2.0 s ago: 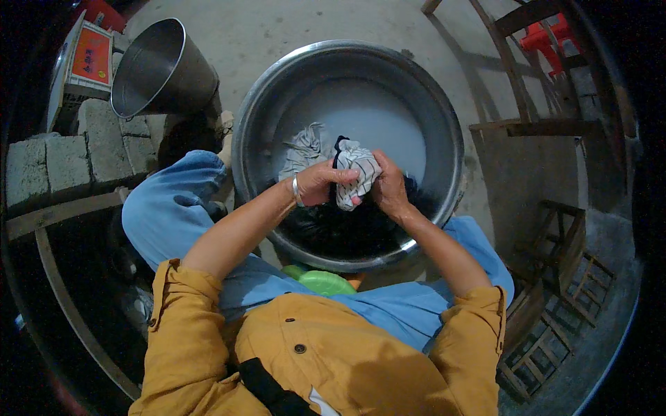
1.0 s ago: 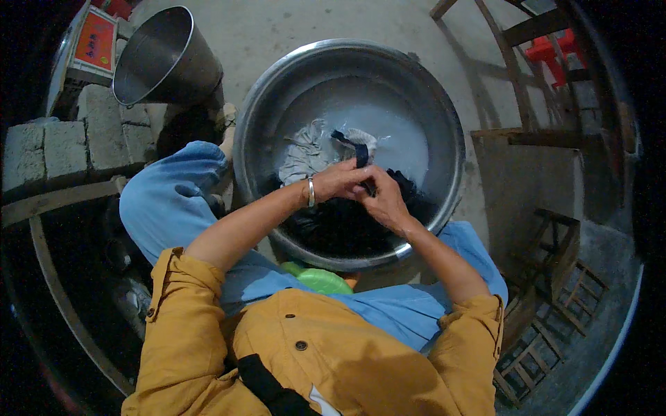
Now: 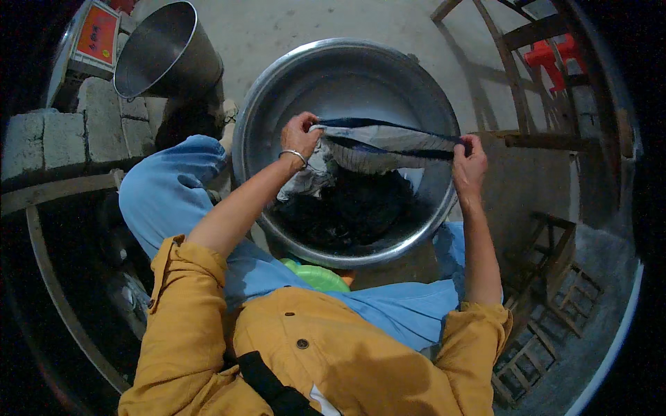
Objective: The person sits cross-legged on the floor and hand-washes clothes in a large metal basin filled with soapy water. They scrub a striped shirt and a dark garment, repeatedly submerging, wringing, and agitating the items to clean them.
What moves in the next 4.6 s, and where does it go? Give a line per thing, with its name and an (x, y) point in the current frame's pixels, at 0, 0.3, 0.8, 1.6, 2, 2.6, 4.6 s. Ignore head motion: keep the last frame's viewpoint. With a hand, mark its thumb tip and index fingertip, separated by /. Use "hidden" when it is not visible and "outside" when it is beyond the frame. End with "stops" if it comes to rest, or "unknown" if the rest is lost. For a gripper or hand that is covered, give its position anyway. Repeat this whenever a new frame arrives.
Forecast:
white striped shirt with navy trim: (383, 146) (382, 133) (392, 143) (362, 117) (364, 128) (345, 170) (335, 192)
left hand: (318, 131)/(317, 122) (338, 120)/(336, 113) (332, 118)/(319, 111) (329, 140)/(332, 133) (299, 106)/(304, 104) (289, 205)/(291, 199) (300, 168)/(297, 162)
right hand: (461, 145)/(462, 139) (453, 144)/(453, 138) (462, 138)/(462, 133) (376, 153)/(371, 142) (423, 143)/(422, 139) (408, 221)/(405, 212) (378, 153)/(381, 154)

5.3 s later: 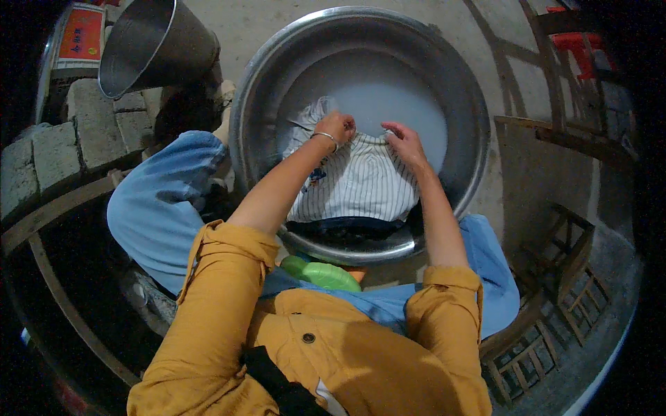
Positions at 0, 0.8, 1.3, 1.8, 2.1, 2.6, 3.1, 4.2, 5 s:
white striped shirt with navy trim: (354, 182) (359, 189) (358, 181) (357, 179) (343, 184) (332, 149) (329, 155) (335, 155) (362, 173)
left hand: (348, 131)/(351, 124) (368, 141)/(373, 148) (339, 122)/(349, 135) (342, 123)/(340, 129) (338, 113)/(338, 114) (328, 107)/(335, 104) (332, 107)/(355, 93) (412, 207)/(406, 162) (125, 241)/(132, 233)
right hand: (387, 135)/(387, 131) (361, 133)/(366, 134) (405, 117)/(390, 128) (398, 128)/(395, 128) (355, 138)/(353, 136) (309, 205)/(304, 177) (296, 220)/(288, 203) (399, 172)/(377, 153) (335, 176)/(340, 134)

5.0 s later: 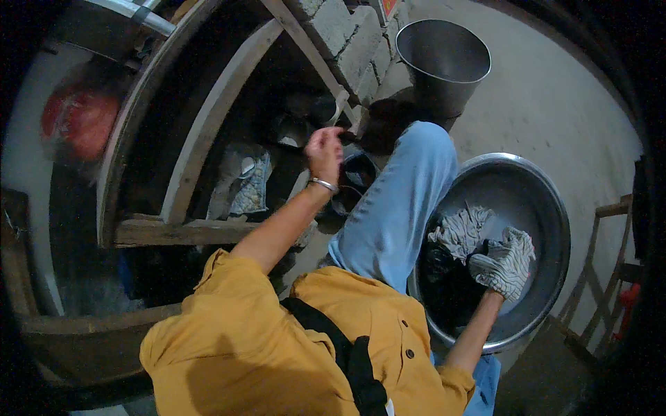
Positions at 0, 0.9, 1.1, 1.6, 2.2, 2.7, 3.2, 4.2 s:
white striped shirt with navy trim: (504, 262) (498, 257) (499, 258) (496, 259) (497, 261) (486, 259) (468, 272) (472, 275)
small white soap bar: hidden hidden hidden (217, 147) (512, 228) (490, 259) (477, 265) (482, 273)
left hand: (331, 129)/(340, 133) (238, 165)/(236, 160) (239, 167)/(237, 162) (221, 147)/(215, 144) (518, 226)/(525, 222) (515, 213)/(515, 204) (492, 244)/(495, 262) (490, 250)/(499, 265)
right hand: (490, 251)/(512, 232) (483, 250)/(493, 234) (481, 253)/(492, 235) (479, 256)/(496, 226) (529, 261)/(526, 230) (520, 254)/(495, 224) (509, 268)/(490, 250) (512, 270)/(497, 254)

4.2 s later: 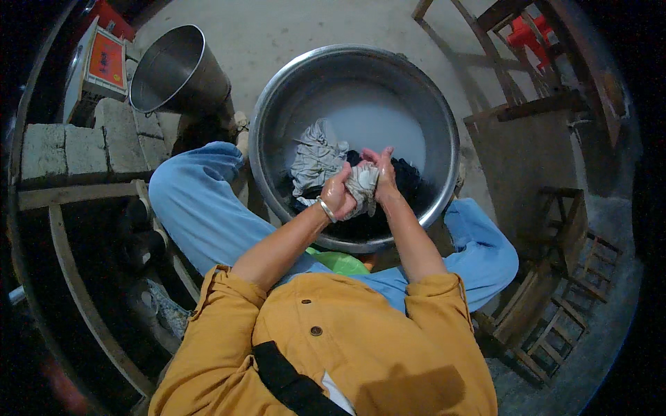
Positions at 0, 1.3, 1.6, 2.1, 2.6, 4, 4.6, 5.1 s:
white striped shirt with navy trim: (360, 188) (353, 185) (343, 199) (348, 188) (344, 202) (349, 185) (336, 202) (349, 187)
small white soap bar: (365, 178) hidden hidden hidden hidden (356, 221) stops
left hand: (348, 162)/(369, 161) (338, 155)/(356, 152) (341, 156)/(354, 153) (340, 155)/(352, 160) (349, 165)/(362, 165) (341, 142)/(354, 154) (349, 155)/(357, 166) (358, 160)/(358, 168)
right hand: (386, 148)/(364, 150) (370, 146)/(355, 148) (340, 166)/(344, 149) (358, 156)/(354, 151) (345, 172)/(347, 164) (367, 155)/(362, 153) (343, 164)/(347, 166) (363, 158)/(363, 163)

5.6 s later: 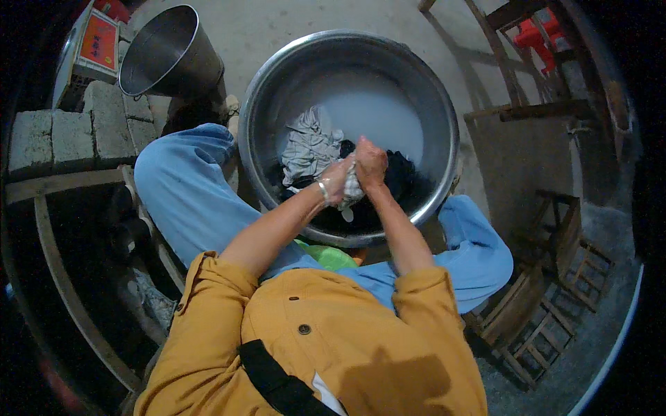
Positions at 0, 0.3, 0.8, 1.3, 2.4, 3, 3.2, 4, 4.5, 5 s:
white striped shirt with navy trim: (351, 185) (352, 186) (336, 171) (328, 179) (325, 183) (325, 165) (346, 181) (339, 167) (341, 181) (346, 163)
left hand: (354, 154)/(353, 161) (352, 152)/(359, 163) (340, 139)/(337, 149) (336, 145)/(341, 157) (345, 153)/(348, 158) (322, 130)/(328, 142) (347, 151)/(351, 158) (341, 135)/(341, 146) (347, 162)/(344, 170) (344, 141)/(340, 153)
right hand: (345, 151)/(349, 150) (351, 148)/(353, 152) (352, 154)/(352, 159) (327, 163)/(330, 164) (333, 159)/(335, 151) (332, 150)/(336, 148) (337, 153)/(341, 153) (356, 147)/(358, 154) (348, 154)/(348, 157) (361, 144)/(362, 146)

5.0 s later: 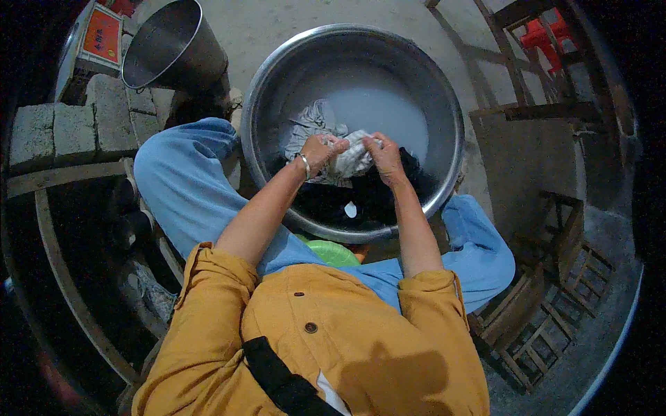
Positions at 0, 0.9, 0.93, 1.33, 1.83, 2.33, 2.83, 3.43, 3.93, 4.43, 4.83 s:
white striped shirt with navy trim: (348, 159) (347, 166) (347, 164) (346, 158) (353, 180) (347, 165) (352, 179) (352, 171) (340, 157) (353, 175) (347, 159)
left hand: (346, 136)/(342, 149) (345, 135)/(345, 149) (344, 137)/(343, 149) (337, 127)/(338, 139) (356, 157)/(354, 167) (349, 150)/(347, 159) (353, 144)/(359, 155) (355, 139)/(349, 156) (337, 137)/(337, 138) (353, 142)/(353, 158) (341, 157)/(330, 151)
right hand: (363, 140)/(364, 141) (364, 145)/(362, 155) (365, 145)/(362, 152) (363, 137)/(360, 138) (348, 153)/(353, 151) (358, 145)/(356, 148) (354, 140)/(356, 147) (358, 139)/(356, 146) (350, 140)/(350, 137) (354, 139)/(353, 147) (365, 152)/(366, 147)

